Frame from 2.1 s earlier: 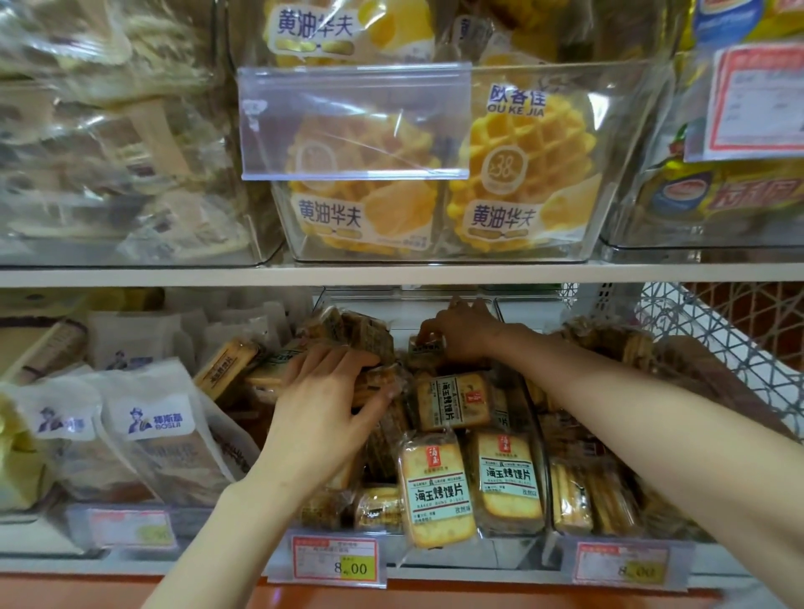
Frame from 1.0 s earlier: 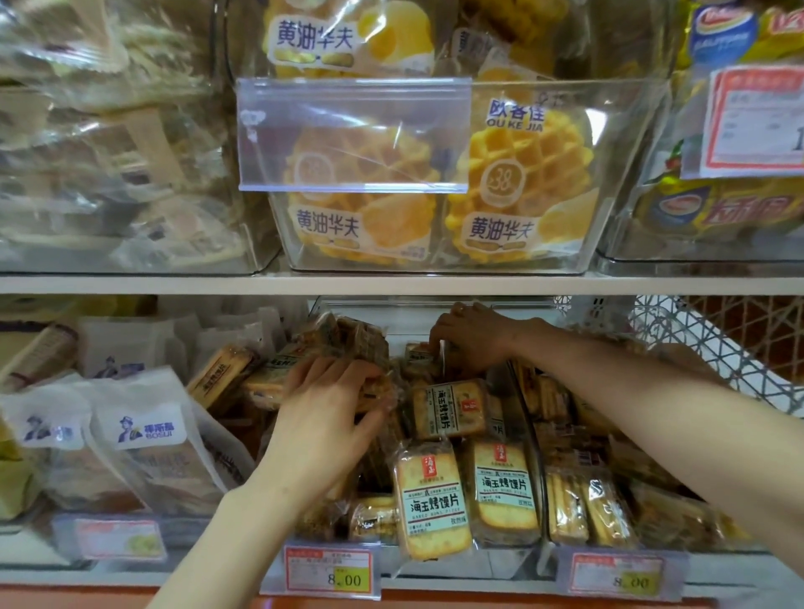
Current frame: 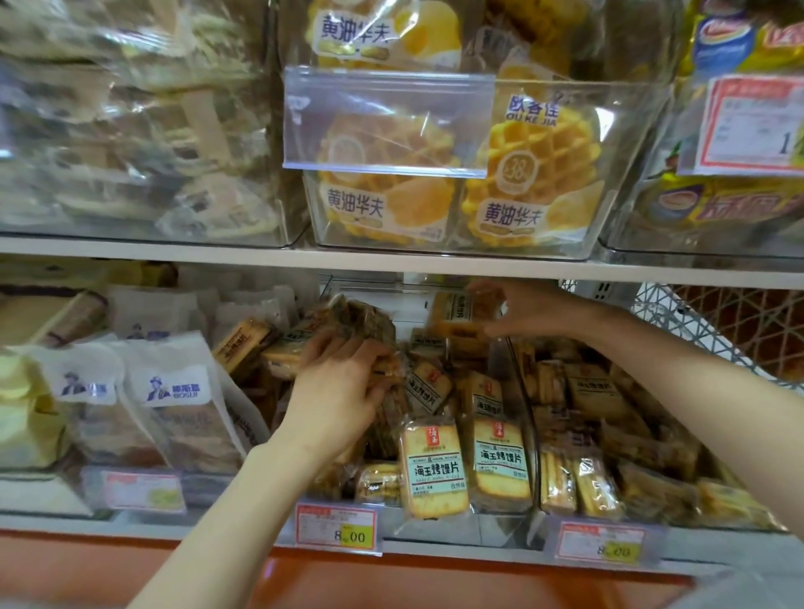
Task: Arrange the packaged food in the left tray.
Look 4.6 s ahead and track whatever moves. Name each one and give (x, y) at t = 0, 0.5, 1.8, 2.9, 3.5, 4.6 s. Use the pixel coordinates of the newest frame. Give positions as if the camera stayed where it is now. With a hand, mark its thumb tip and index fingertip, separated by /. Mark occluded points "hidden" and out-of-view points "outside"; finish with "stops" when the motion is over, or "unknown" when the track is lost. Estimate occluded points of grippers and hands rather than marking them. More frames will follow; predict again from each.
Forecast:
baked bun slice packet with green label: (462, 309) (447, 330) (429, 332) stops
baked bun slice packet with green label: (371, 323) (371, 323) (388, 300) (475, 321) (468, 338) (468, 338)
baked bun slice packet with green label: hidden hidden hidden (365, 319) (365, 319) (431, 288)
left hand: (383, 388)/(381, 363) (387, 383)/(382, 362) (369, 383)/(372, 365) (380, 392)/(366, 360) (368, 392)/(369, 360) (389, 380)/(375, 366)
right hand: (476, 330)/(460, 286) (427, 347)/(425, 313) (387, 320)/(378, 288) (463, 340)/(459, 304) (419, 320)/(408, 300) (439, 302)/(444, 270)

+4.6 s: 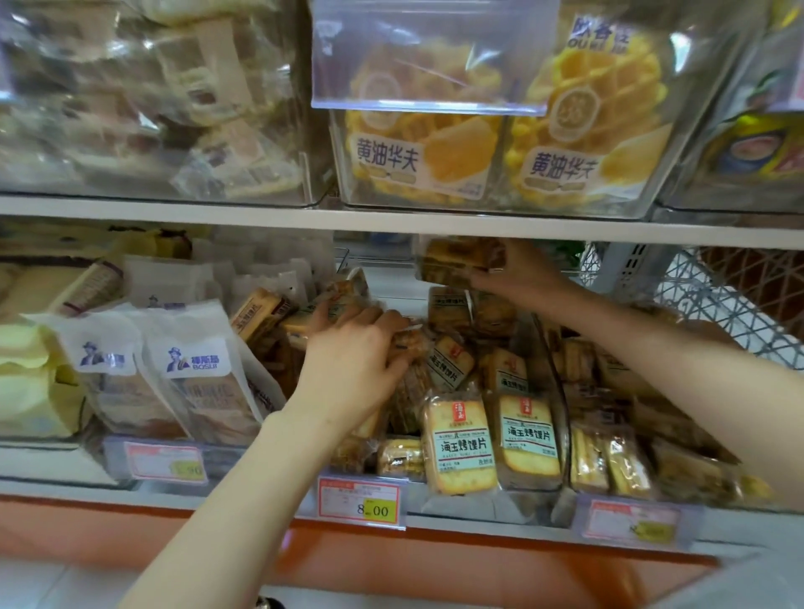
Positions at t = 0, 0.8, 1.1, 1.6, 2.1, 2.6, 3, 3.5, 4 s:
baked bun slice packet with green label: (455, 260) (496, 292) stops
baked bun slice packet with green label: (400, 339) (501, 336) (495, 328) (476, 309) (447, 283) (449, 294) stops
left hand: (412, 354)/(396, 340) (502, 366)/(488, 296) (491, 359)/(480, 291) (489, 362)/(462, 275) (423, 361)/(397, 321) (394, 385)/(386, 348) (453, 340)/(449, 306) (505, 338)/(520, 329) (342, 316)/(308, 299)
right hand: (463, 274)/(468, 242) (529, 373)/(527, 296) (523, 383)/(512, 287) (463, 335)/(473, 277) (441, 305)/(433, 257) (472, 302)/(457, 254) (559, 329)/(545, 305) (552, 360)/(512, 339) (507, 358)/(501, 332)

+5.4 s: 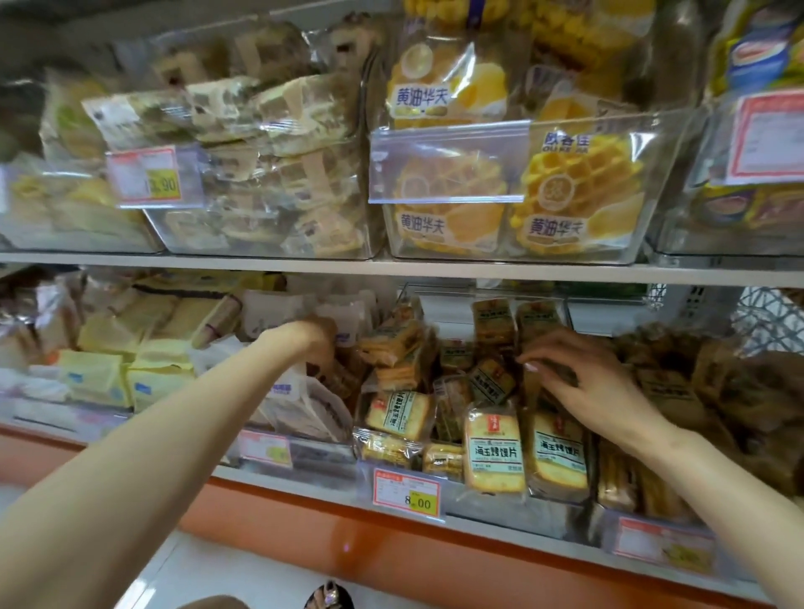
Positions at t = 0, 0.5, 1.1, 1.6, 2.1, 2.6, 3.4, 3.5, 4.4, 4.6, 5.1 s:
baked bun slice packet with green label: hidden (376, 330) (530, 357) (563, 435) (565, 351) (561, 365) stops
baked bun slice packet with green label: (391, 339) hidden hidden (399, 339) (419, 321) (511, 326) (546, 310) (545, 309) (552, 309) stops
baked bun slice packet with green label: hidden hidden hidden hidden hidden (408, 317) (408, 317) (408, 317) (408, 317) (408, 317) (426, 334)
right hand: (527, 368)/(515, 365) (555, 373)/(542, 367) (551, 381)/(552, 343) (591, 459)/(572, 429) (562, 386)/(577, 348) (547, 380)/(561, 302) (575, 320)/(556, 289) (567, 319)/(550, 287) (549, 337)/(529, 321) (544, 349)/(523, 335) (520, 364)/(496, 350)

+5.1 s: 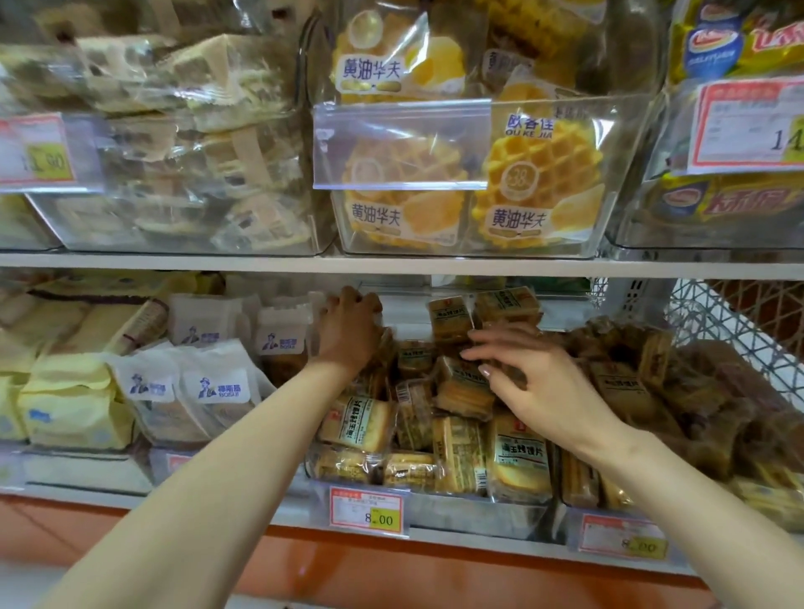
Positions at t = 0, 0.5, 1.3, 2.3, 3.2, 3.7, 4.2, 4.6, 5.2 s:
baked bun slice packet with green label: (463, 469) (463, 469) outside outside (493, 337) (498, 344) (526, 333) (525, 324) (516, 317)
baked bun slice packet with green label: (383, 336) (410, 358) hidden (402, 382) (406, 338) (380, 325) (411, 345) (413, 340) (415, 332)
left hand: (380, 319)/(373, 307) (394, 374)/(399, 361) outside (379, 551)/(382, 533) (405, 331)/(382, 312) (368, 307)/(356, 305) (412, 351)/(408, 320) (421, 360)/(407, 324) (417, 364)/(406, 314)
right hand: (482, 364)/(458, 350) (508, 449)/(474, 440) outside (540, 580)/(560, 479) (483, 377)/(487, 325) (492, 378)/(489, 321) (511, 368)/(519, 314) (508, 361)/(519, 307) (510, 357)/(519, 307)

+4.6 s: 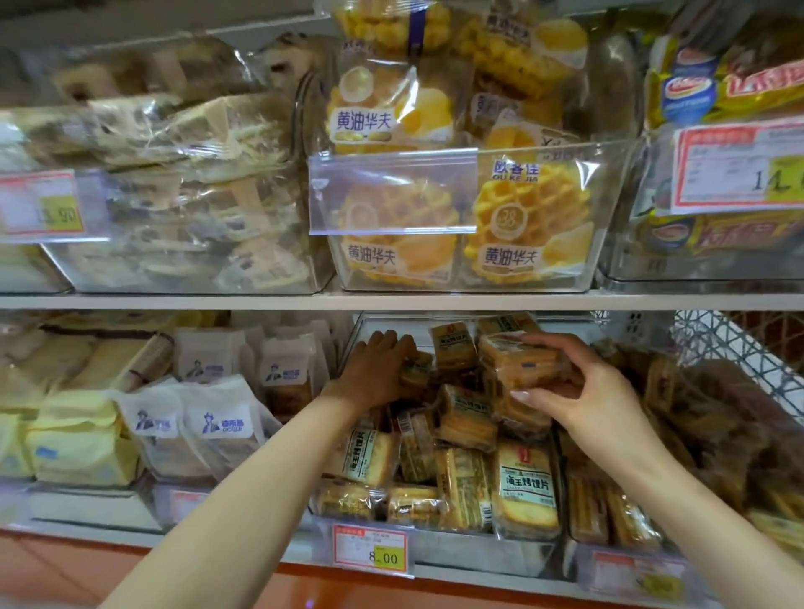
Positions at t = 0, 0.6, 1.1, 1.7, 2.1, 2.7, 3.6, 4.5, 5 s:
baked bun slice packet with green label: (523, 360) (518, 353) (515, 349) (529, 346) (541, 343) (540, 350) (533, 352) (534, 378) (475, 347)
baked bun slice packet with green label: (416, 369) (418, 360) (418, 355) (415, 353) (415, 353) (415, 353) (415, 353) hidden hidden
left hand: (424, 389)/(410, 352) (421, 391)/(409, 342) (423, 382)/(410, 341) (390, 385)/(398, 338) (375, 386)/(384, 347) (382, 369)/(381, 337) (397, 363)/(399, 339) (456, 371)/(451, 325) (447, 324)/(452, 344)
right hand: (509, 393)/(518, 340) (512, 389)/(519, 338) (512, 387)/(517, 335) (517, 378)/(531, 329) (524, 374)/(542, 325) (522, 379)/(538, 331) (523, 382)/(534, 333) (519, 426)/(533, 366) (455, 380)/(485, 334)

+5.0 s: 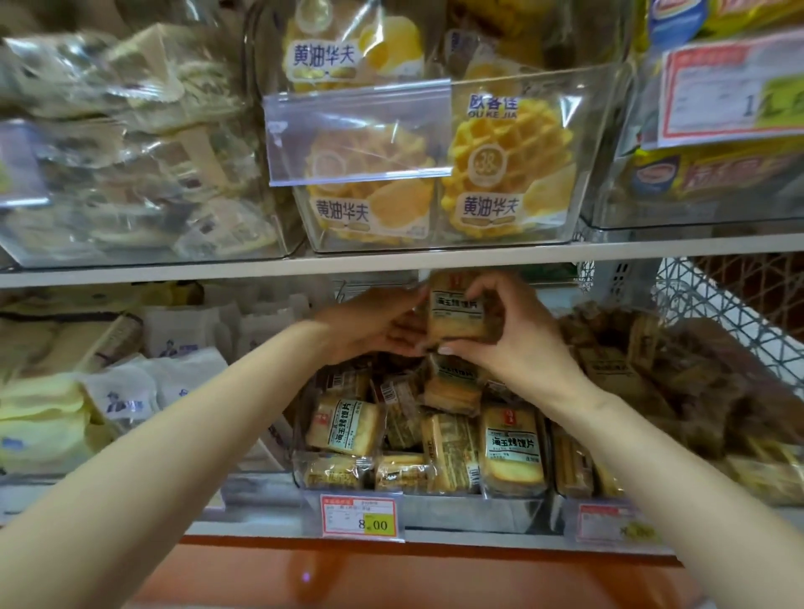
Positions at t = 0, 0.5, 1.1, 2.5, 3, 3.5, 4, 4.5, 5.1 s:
baked bun slice packet with green label: (457, 309) (393, 295) (397, 309) (360, 311) stops
baked bun slice packet with green label: (507, 359) (507, 359) (507, 359) (507, 359) (506, 352) (506, 353) (507, 353) (489, 343) (446, 330)
baked bun slice packet with green label: (344, 426) (344, 426) (344, 426) (344, 426) (344, 426) (344, 426) (347, 427) (346, 371) (354, 362)
left hand: (429, 290)/(435, 310) (385, 284)/(377, 293) (406, 297)/(391, 280) (361, 329)/(350, 284) (356, 319)/(357, 293) (353, 358)/(360, 339) (361, 437)/(369, 382) (352, 367)/(328, 345) (351, 350)/(346, 353)
right hand: (439, 345)/(468, 297) (505, 299)/(512, 286) (525, 293)/(521, 280) (487, 332)/(485, 303) (487, 407)/(480, 307) (491, 401)/(488, 306) (481, 389)/(482, 299) (428, 419)/(426, 351) (454, 351)/(456, 306)

